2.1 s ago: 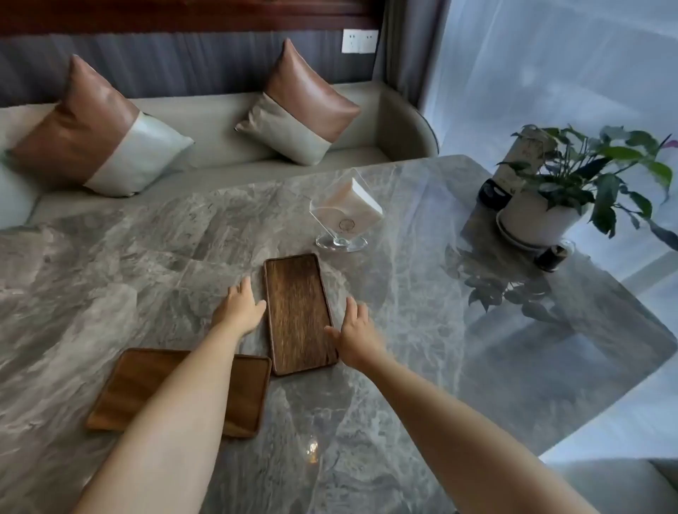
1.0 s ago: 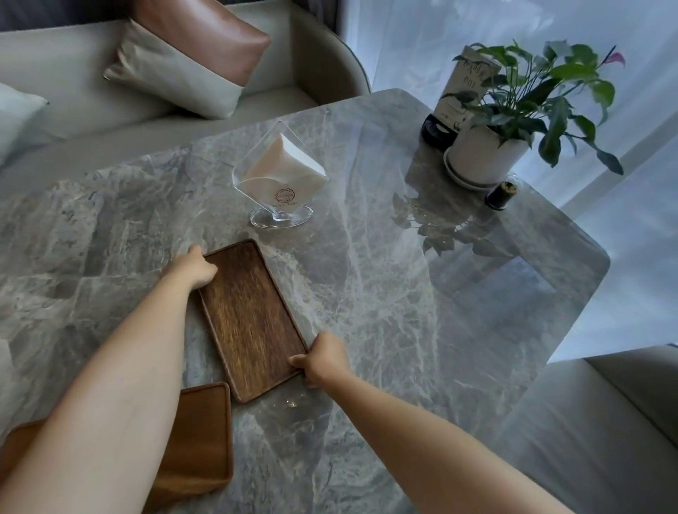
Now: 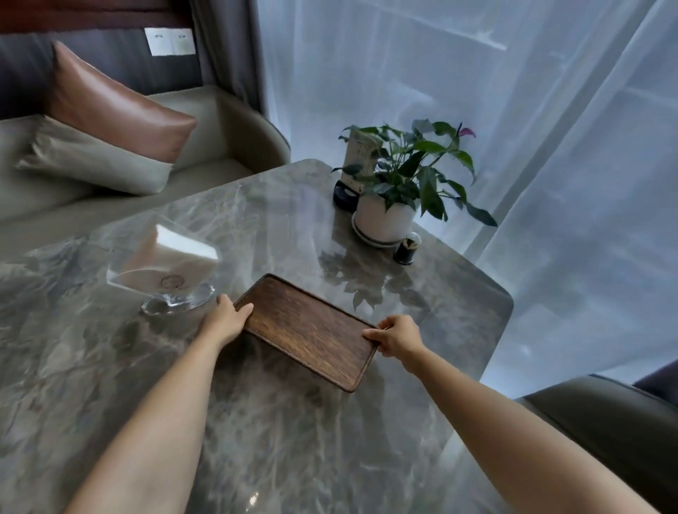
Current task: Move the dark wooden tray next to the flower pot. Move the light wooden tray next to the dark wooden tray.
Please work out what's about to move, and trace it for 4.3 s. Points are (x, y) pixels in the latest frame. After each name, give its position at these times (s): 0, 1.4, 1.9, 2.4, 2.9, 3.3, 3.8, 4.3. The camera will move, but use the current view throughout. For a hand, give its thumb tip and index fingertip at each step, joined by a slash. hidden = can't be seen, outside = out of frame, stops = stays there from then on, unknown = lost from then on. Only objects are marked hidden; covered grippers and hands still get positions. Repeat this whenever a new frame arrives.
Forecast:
dark wooden tray: (308, 331) (356, 261) (356, 262) (353, 257) stops
left hand: (250, 303)/(225, 307) (326, 244)/(298, 239) (325, 241)/(300, 235) (321, 244)/(299, 228) (255, 289)/(231, 259) (76, 401)/(25, 369) outside outside
right hand: (362, 332)/(378, 333) (395, 267)/(406, 265) (390, 263)/(401, 268) (393, 256)/(407, 258) (312, 261)/(338, 233) (124, 353)/(162, 289) outside/(11, 463) outside/(56, 513)

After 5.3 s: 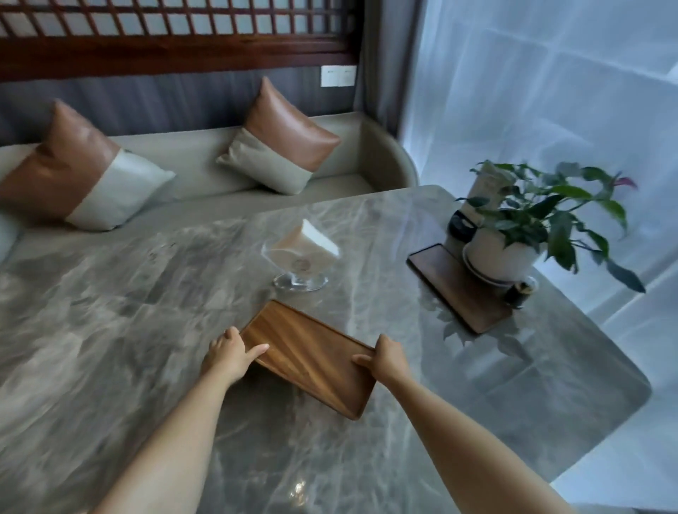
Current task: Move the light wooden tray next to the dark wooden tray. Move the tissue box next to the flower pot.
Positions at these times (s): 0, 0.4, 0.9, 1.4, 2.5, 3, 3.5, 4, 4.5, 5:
light wooden tray: (311, 357) (400, 329) (419, 310) (419, 307) stops
clear tissue holder with white tissues: (301, 255) (301, 255) (301, 255) (301, 255) (301, 255) (301, 255) (301, 255) (303, 259) (356, 251) (498, 286)
left hand: (265, 342)/(233, 336) (362, 309)/(332, 295) (391, 291)/(360, 275) (395, 287)/(365, 270) (394, 274)/(375, 246) (321, 231)/(294, 182) (279, 266)/(257, 220) (283, 268)/(276, 245) (335, 256)/(330, 229) (476, 290)/(470, 262)
right hand: (350, 352)/(378, 351) (436, 345)/(460, 346) (453, 324)/(470, 329) (450, 323)/(472, 325) (448, 293)/(474, 295) (348, 248)/(372, 211) (317, 259)/(331, 215) (320, 261)/(327, 233) (375, 257)/(389, 228) (522, 298)/(540, 269)

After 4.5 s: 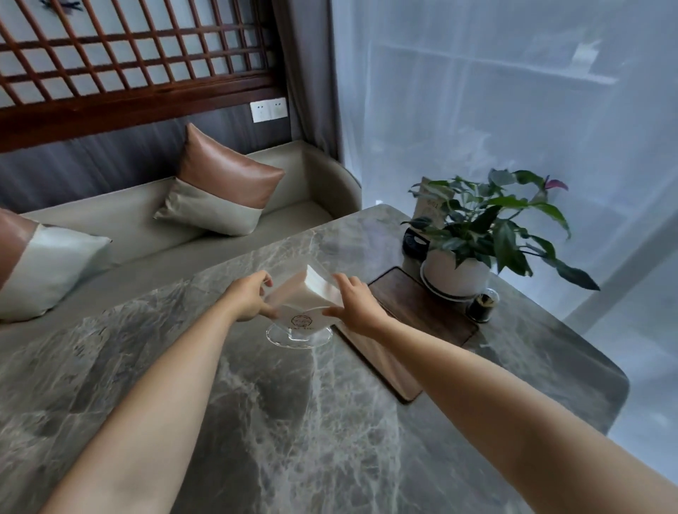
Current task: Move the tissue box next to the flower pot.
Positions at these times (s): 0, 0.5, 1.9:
clear tissue holder with white tissues: (303, 304) (460, 314) (589, 316)
left hand: (279, 317)/(270, 286) (435, 326)/(423, 294) (560, 306)/(551, 296)
right hand: (322, 311)/(333, 272) (482, 327)/(493, 289) (616, 326)/(636, 304)

